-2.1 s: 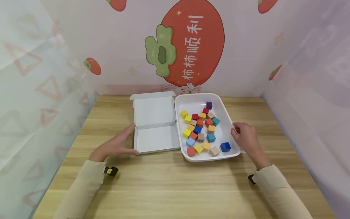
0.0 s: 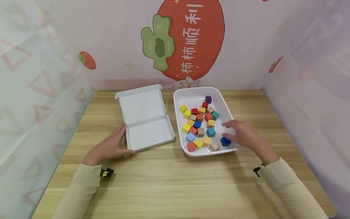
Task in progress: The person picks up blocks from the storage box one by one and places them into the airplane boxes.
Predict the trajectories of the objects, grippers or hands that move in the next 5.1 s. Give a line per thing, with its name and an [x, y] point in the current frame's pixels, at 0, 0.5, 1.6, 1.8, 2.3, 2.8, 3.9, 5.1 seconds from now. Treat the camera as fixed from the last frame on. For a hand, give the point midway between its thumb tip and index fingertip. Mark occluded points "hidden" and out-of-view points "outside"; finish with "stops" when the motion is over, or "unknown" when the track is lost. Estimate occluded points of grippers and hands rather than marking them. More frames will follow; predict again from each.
pale natural wood cube: [214, 145] [214, 146] [207, 126] [194, 121] [157, 112] [131, 121] [130, 126] [131, 126]
right hand: [223, 132] [215, 147] [208, 129] [195, 124] [156, 114] [135, 122] [131, 126] [175, 101]

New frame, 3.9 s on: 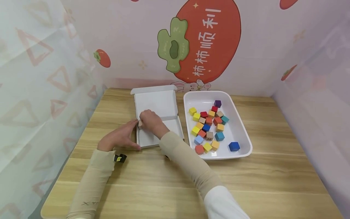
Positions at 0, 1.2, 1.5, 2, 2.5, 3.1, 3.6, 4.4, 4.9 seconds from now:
yellow cube: [193, 111] [193, 111] [193, 111] [192, 111] [193, 108] [187, 107] [164, 115] [145, 129] [145, 129]
right hand: [142, 125] [186, 102] [192, 105] [194, 111] [194, 108] [187, 108] [164, 116] [147, 130] [145, 130]

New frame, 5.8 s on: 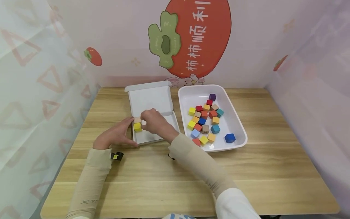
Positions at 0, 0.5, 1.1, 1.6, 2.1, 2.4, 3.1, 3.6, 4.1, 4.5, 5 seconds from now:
light orange cube: [211, 138] [211, 138] [211, 138] [211, 138] [212, 137] [211, 136] [197, 130] [169, 131] [145, 130] [141, 132] [138, 132]
right hand: [141, 124] [157, 127] [202, 127] [210, 139] [212, 140] [212, 138] [197, 133] [169, 132] [146, 133] [143, 132] [140, 133]

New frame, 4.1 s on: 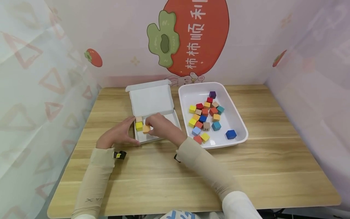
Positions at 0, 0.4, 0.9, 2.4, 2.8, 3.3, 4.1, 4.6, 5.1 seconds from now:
light orange cube: [147, 129] [143, 130] [140, 131] stops
dark blue cube: [231, 136] [231, 136] [231, 136] [231, 136] [231, 135] [226, 130] [180, 126] [151, 132] [147, 134]
right hand: [148, 132] [144, 131] [142, 132] [229, 127] [232, 136] [225, 133] [179, 130] [150, 134] [147, 137]

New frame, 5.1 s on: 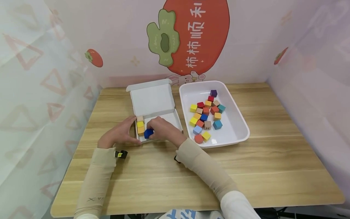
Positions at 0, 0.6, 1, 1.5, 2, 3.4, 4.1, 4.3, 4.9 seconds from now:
dark blue cube: [149, 133] [148, 134] [147, 135] [142, 136] stops
teal cube: [218, 125] [218, 125] [218, 125] [218, 125] [218, 125] [217, 124] [216, 121] [211, 115] [166, 108]
right hand: [149, 137] [147, 137] [147, 136] [143, 138] [151, 132] [220, 122] [217, 122] [210, 116] [165, 109]

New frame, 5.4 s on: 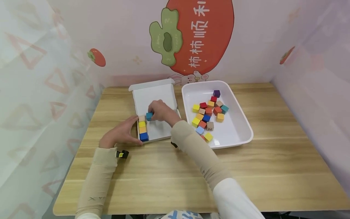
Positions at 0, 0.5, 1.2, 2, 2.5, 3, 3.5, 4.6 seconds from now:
brown wooden cube: [210, 126] [210, 126] [210, 126] [210, 126] [210, 126] [211, 120] [189, 114] [150, 123]
right hand: [148, 117] [148, 119] [154, 123] [212, 124] [209, 127] [210, 123] [188, 118] [149, 125]

